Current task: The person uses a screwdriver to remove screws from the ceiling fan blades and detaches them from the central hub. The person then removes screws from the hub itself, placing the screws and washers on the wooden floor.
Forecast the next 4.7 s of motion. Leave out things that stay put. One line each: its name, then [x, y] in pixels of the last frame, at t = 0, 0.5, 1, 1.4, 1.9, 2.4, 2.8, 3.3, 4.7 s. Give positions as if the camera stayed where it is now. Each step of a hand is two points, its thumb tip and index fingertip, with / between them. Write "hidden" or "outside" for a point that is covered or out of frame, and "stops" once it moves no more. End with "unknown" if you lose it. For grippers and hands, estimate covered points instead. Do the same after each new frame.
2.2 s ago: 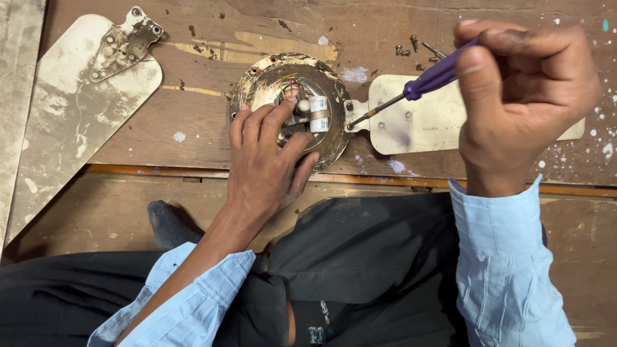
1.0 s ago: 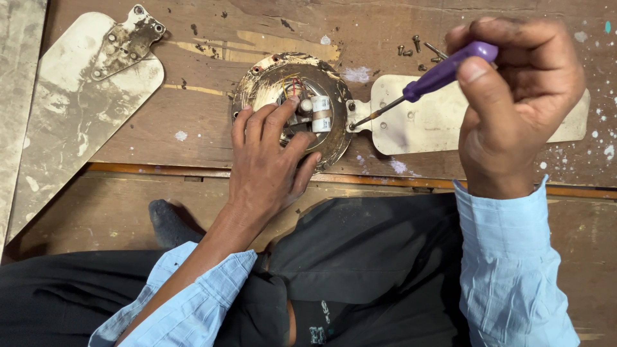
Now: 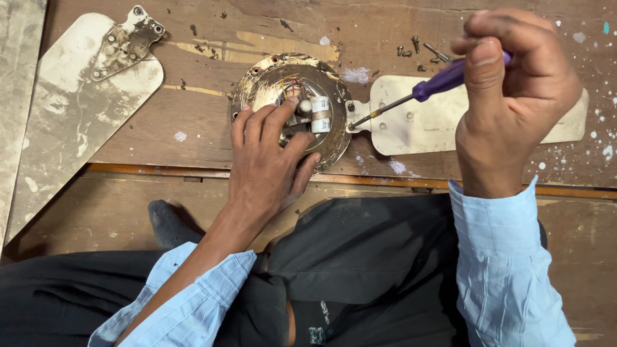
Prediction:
purple-handled screwdriver: [430, 88] [408, 97] [410, 125] [409, 125] [411, 124] [398, 129] [405, 130] [406, 130] [413, 110]
right hand: [480, 44]/[481, 34] [424, 106]/[419, 74] [355, 116]/[373, 119] [357, 129]/[373, 125] [356, 124]/[368, 117] [356, 135]/[357, 119] [360, 133]/[374, 127] [354, 133]/[373, 129] [376, 118]/[371, 99]

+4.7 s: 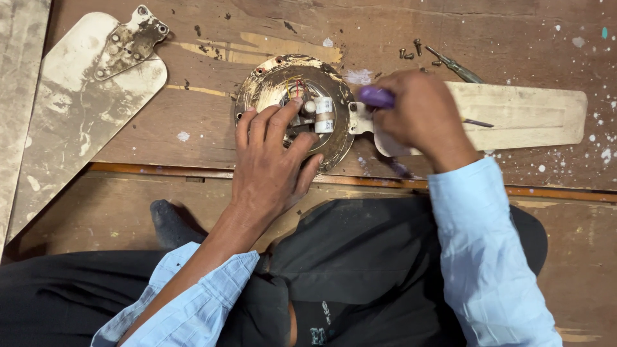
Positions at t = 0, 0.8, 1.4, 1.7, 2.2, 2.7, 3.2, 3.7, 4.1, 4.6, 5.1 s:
purple-handled screwdriver: [413, 109] [433, 83] [408, 105] [405, 105] [460, 92] [463, 90] [478, 113] [505, 129] [485, 109] [457, 84] [478, 146]
cream fan blade: [474, 116] [474, 116] [474, 116] [474, 116] [474, 116] [474, 116] [474, 116] [474, 116] [465, 126] [472, 139] [474, 194]
left hand: [317, 162]/[309, 143] [320, 162]/[312, 142] [321, 162]/[313, 141] [321, 162]/[314, 141] [323, 162]/[315, 141] [322, 162]/[314, 140] [322, 162]/[316, 141] [318, 161]/[312, 140] [320, 162]/[314, 139] [324, 169]/[313, 140] [334, 245]/[314, 162]
right hand: [376, 117]/[371, 98] [393, 70]/[394, 67] [354, 109]/[371, 99] [360, 111]/[365, 90] [422, 69]/[425, 65] [415, 65]/[423, 63] [397, 137]/[422, 78] [430, 167]/[453, 76] [421, 173]/[421, 77] [438, 165]/[433, 70] [413, 209]/[366, 101]

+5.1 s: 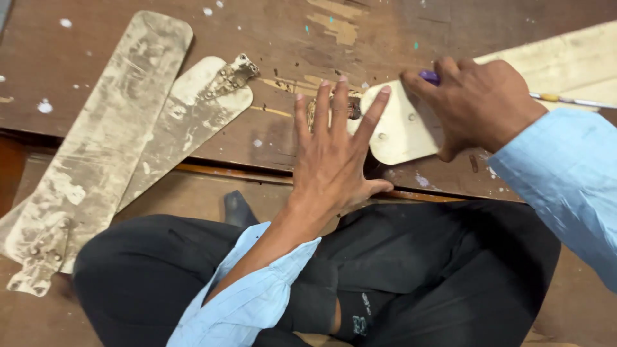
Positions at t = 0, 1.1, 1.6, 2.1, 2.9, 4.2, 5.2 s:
purple-handled screwdriver: [501, 91] [458, 85] [494, 101] [465, 115] [435, 92] [412, 104] [407, 102]
cream fan blade: [511, 87] [119, 40] [102, 105] [133, 98] stops
round fan motor hub: [342, 120] [342, 120] [342, 120] [342, 120] [342, 103] [348, 85] [361, 60]
left hand: [386, 191]/[382, 88] [121, 153]/outside [114, 194]/outside [212, 153]/[181, 111] [326, 137]/[331, 135] [342, 140]/[340, 140] [343, 137]/[339, 131]
right hand: [451, 161]/[407, 71] [361, 87]/[380, 58] [488, 72]/[482, 83] [501, 75]/[475, 95] [486, 65]/[470, 72] [430, 84]/[446, 83] [424, 93]/[435, 85]

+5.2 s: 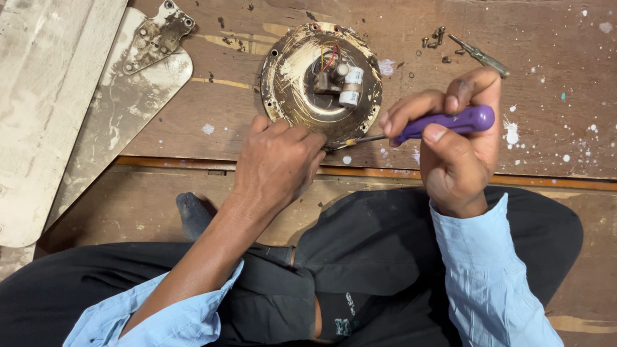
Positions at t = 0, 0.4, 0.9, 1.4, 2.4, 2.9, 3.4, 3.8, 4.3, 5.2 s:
purple-handled screwdriver: [407, 133] [400, 120] [379, 130] [364, 148] [352, 161] [347, 160] [361, 162] [380, 140] [384, 139] [403, 132]
left hand: [320, 155]/[315, 147] [323, 154]/[316, 153] [324, 152]/[332, 132] [329, 151]/[328, 140] [321, 159]/[321, 147] [311, 168]/[330, 146] [317, 158]/[324, 151] [299, 145]/[316, 130] [313, 169]/[317, 139] [325, 156]/[316, 140]
right hand: [435, 124]/[455, 107] [422, 115]/[439, 83] [396, 137]/[422, 90] [355, 162]/[393, 131] [319, 167]/[334, 143] [332, 159]/[337, 148] [325, 161]/[333, 144] [335, 149]/[348, 115] [347, 148]/[362, 104] [362, 129]/[391, 90]

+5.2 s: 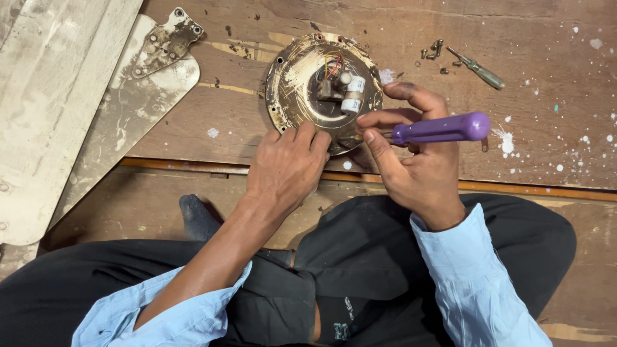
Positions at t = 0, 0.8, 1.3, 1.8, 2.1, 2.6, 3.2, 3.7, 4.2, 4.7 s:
purple-handled screwdriver: [407, 134] [401, 133] [431, 122] [385, 145] [472, 89] [478, 58] outside outside outside [465, 2]
dark metal bolt: hidden hidden [342, 141] hidden hidden hidden [470, 52] stops
left hand: [328, 156]/[319, 141] [330, 155]/[322, 143] [337, 150]/[342, 138] [338, 145]/[343, 128] [334, 137]/[331, 112] [330, 124]/[326, 104] [344, 127]/[340, 102] [342, 133]/[338, 108] stops
right hand: [367, 130]/[396, 93] [363, 132]/[390, 93] [401, 116]/[400, 99] [366, 147]/[357, 128] [435, 107]/[430, 91] [460, 67]/[468, 56] outside outside outside outside

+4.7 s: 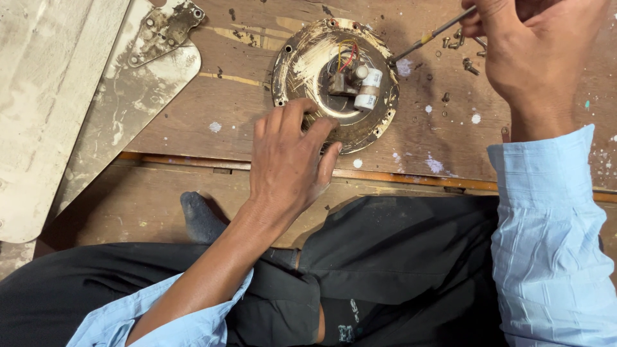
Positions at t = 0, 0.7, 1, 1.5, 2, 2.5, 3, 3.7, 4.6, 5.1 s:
purple-handled screwdriver: [467, 12] [477, 9] [478, 4] [487, 5] [493, 23] [488, 28] [491, 35] [518, 48] [444, 79] [441, 77]
right hand: outside outside/[497, 24] outside/[497, 10] outside [584, 32]/[552, 22] [532, 24]/[538, 16] [557, 24]/[556, 4] [490, 45]/[484, 40] [389, 58]/[397, 52] [386, 56]/[390, 43]

